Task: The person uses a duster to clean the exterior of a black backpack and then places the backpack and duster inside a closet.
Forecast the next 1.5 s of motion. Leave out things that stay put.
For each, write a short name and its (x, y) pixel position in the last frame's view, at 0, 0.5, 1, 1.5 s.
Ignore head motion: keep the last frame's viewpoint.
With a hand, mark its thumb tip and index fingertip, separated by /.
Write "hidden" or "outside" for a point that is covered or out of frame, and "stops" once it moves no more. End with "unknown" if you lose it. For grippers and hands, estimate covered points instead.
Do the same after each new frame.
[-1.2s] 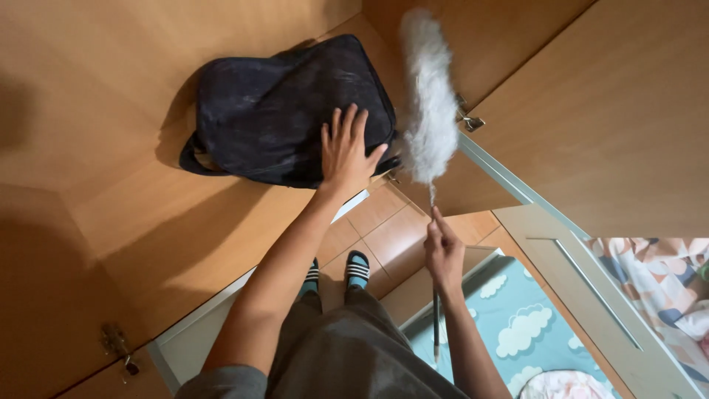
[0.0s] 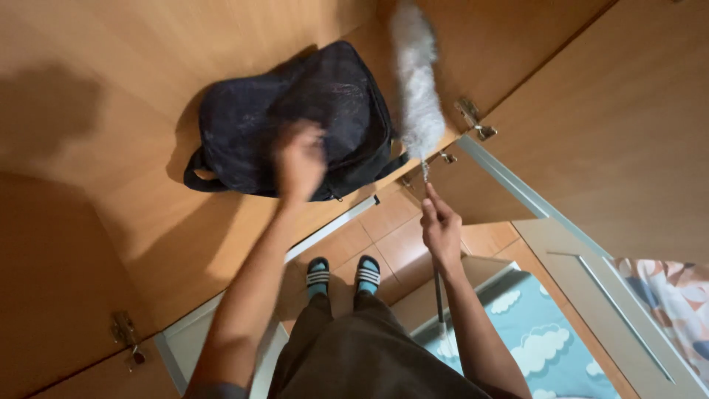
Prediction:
black backpack: (294, 125) (321, 102) (324, 82) (337, 74)
fluffy grey duster: (421, 113) (423, 99) (406, 110) (439, 105)
left hand: (315, 145)/(322, 137) (278, 50)/(270, 44) (312, 143)/(319, 130) (326, 142)/(318, 134)
right hand: (426, 204)/(428, 188) (429, 208)/(429, 189) (429, 216)/(431, 197) (440, 214)/(445, 194)

